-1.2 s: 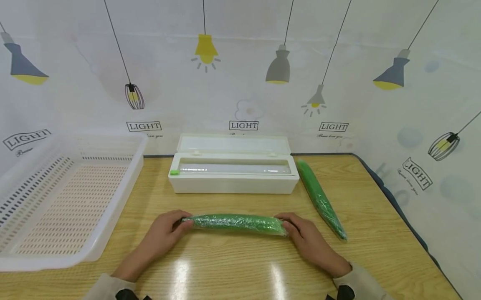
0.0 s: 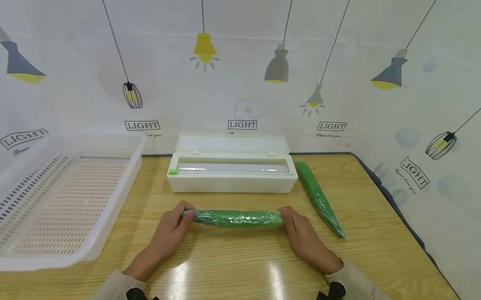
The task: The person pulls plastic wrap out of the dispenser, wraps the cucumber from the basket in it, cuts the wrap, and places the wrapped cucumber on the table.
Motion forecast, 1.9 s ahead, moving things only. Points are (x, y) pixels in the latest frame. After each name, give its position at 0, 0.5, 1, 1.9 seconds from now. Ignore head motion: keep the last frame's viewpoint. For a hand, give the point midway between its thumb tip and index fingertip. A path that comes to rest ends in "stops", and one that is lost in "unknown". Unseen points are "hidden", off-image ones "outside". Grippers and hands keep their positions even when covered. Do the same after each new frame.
right hand: (279, 212) (285, 209) (285, 209) (293, 213)

